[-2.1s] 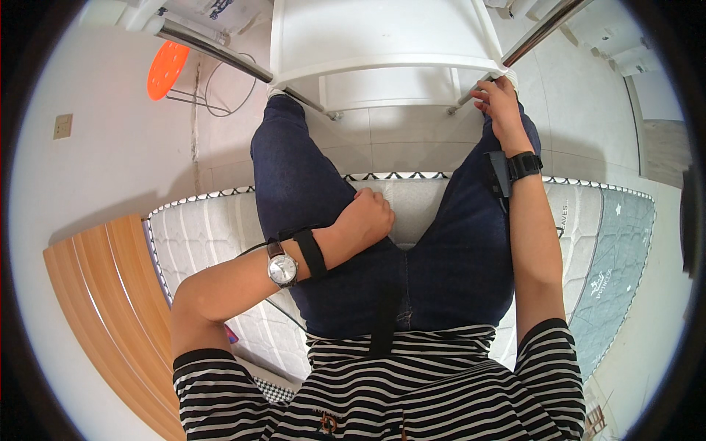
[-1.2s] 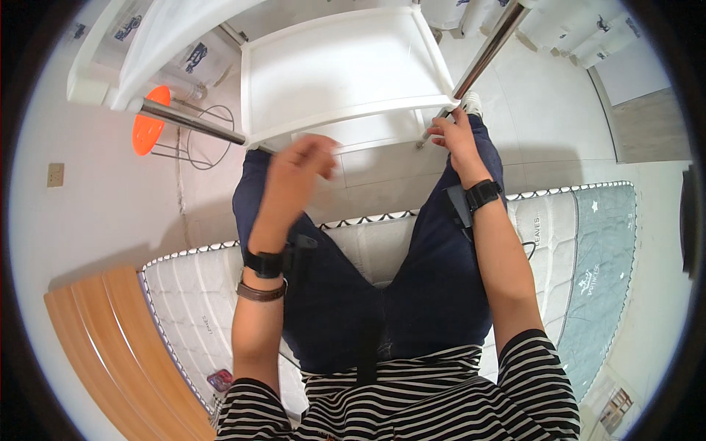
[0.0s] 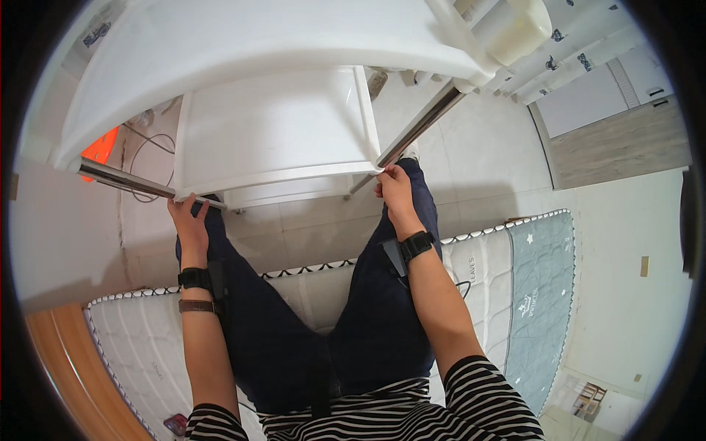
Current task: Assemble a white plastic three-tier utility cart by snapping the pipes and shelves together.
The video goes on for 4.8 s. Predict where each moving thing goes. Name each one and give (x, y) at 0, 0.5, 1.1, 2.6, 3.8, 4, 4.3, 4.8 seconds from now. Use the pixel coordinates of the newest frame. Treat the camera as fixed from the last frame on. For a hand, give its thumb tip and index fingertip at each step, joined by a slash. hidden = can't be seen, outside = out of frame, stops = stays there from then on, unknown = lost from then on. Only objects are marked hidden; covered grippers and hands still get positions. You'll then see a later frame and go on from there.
white three-tier utility cart: (276, 110) (294, 106) (290, 104) (276, 121) stops
left hand: (193, 198)/(180, 188) (202, 199)/(197, 188) (199, 207)/(191, 192) (195, 204)/(177, 193) stops
right hand: (379, 175)/(381, 168) (384, 169)/(393, 153) (380, 176)/(383, 159) (372, 191)/(371, 183) (390, 184)/(395, 176) (387, 183)/(394, 176) (386, 181)/(394, 175) (393, 175)/(400, 173)

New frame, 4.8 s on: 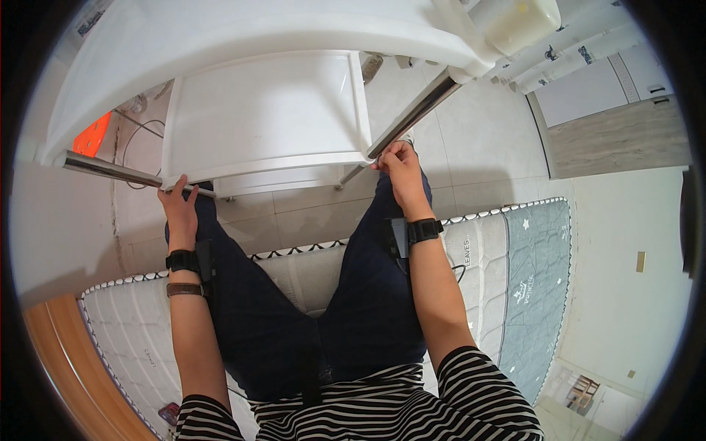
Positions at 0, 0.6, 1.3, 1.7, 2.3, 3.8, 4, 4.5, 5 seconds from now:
left hand: (186, 180)/(168, 176) (189, 176)/(175, 174) (186, 175)/(177, 176) stops
right hand: (384, 154)/(390, 151) (382, 152)/(384, 143) (386, 140)/(385, 140) (386, 140)/(392, 139) (395, 138)/(405, 138) stops

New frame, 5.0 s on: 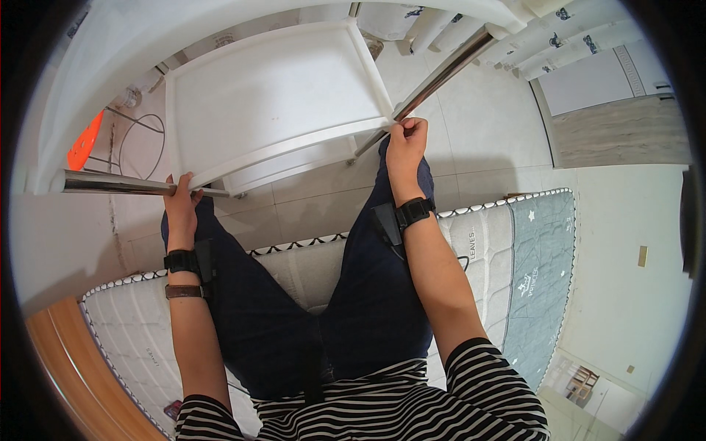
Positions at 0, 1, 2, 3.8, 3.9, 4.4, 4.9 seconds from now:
white three-tier utility cart: (274, 82) (272, 82) (273, 83) (275, 83) (273, 83) (267, 74) (258, 63)
left hand: (190, 174)/(176, 173) (190, 174)/(175, 173) (190, 174)/(176, 173) (191, 174)/(175, 175) (190, 173)/(174, 174) (184, 165)/(175, 165) (67, 185)/(67, 166)
right hand: (398, 125)/(405, 125) (397, 126)/(407, 125) (397, 127)/(403, 126) (386, 133)/(399, 116) (381, 131)/(397, 113) (379, 137)/(391, 127) (519, 101)/(509, 83)

